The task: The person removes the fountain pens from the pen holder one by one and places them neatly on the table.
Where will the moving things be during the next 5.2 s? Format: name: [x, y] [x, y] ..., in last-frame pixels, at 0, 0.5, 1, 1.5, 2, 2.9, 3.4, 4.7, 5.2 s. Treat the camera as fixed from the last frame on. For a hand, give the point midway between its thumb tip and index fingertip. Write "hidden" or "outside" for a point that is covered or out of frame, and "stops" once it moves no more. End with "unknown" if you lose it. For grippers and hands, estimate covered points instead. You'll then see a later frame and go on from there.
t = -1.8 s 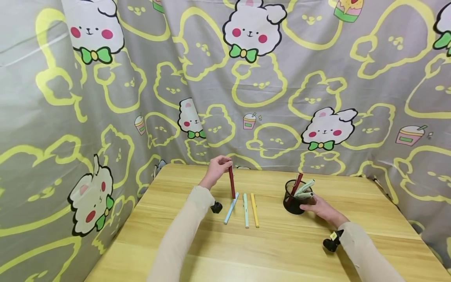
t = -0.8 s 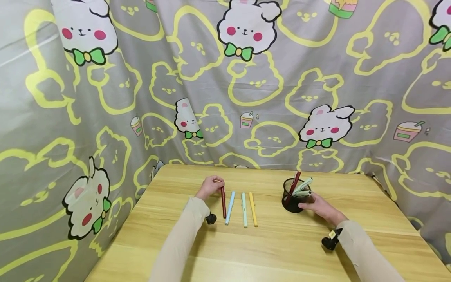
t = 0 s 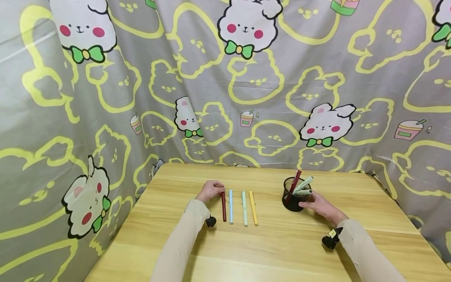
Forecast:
left hand: [225, 189] [225, 190] [225, 190] [226, 185] [255, 182] [296, 189] [302, 189] [311, 195] [310, 190]

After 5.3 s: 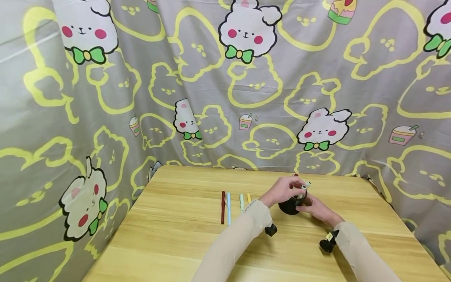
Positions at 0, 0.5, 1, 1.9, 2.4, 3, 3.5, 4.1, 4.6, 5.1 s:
mint green fountain pen: [300, 191] [291, 180] [262, 171] [212, 195] [211, 209] [215, 210] [217, 209] stops
left hand: [308, 190] [291, 170] [259, 159] [212, 179] [213, 192] [216, 193] [217, 194] [217, 194] [222, 186] [254, 184]

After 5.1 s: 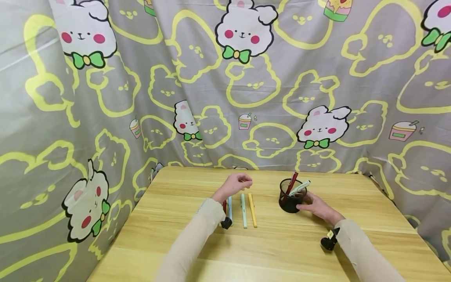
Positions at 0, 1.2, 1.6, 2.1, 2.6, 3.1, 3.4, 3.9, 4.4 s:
left hand: [253, 183] [282, 190] [284, 190] [286, 190] [295, 188] [301, 185] [304, 186] [306, 188] [308, 189]

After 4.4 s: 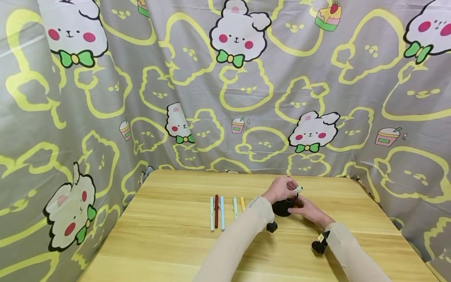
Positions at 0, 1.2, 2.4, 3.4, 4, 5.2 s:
mint green fountain pen: [295, 192] [242, 165] [205, 206] [207, 208] [207, 211] [207, 213]
left hand: [299, 192] [243, 151] [207, 194] [210, 197] stops

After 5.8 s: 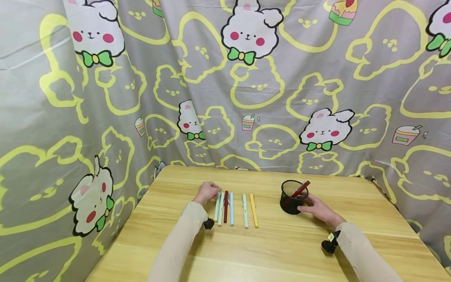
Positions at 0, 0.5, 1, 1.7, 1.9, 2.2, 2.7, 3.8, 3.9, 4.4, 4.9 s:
dark red fountain pen: [300, 190] [300, 190] [300, 190] [300, 190] [300, 190] [300, 190] [300, 190] [304, 190] [304, 189] [304, 189] [298, 181]
left hand: [220, 191] [225, 190] [240, 185] [268, 182] [275, 181] [289, 180] [306, 182] [310, 189] [310, 189] [311, 187] [308, 170]

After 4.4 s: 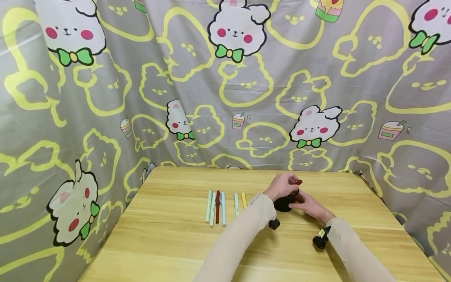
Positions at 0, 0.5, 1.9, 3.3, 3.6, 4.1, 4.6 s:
dark red fountain pen: [295, 186] [289, 179] [236, 167] [217, 187] [216, 188] [217, 189] [210, 191]
left hand: [301, 185] [297, 168] [237, 153] [219, 174] [218, 176] [219, 176] [212, 178]

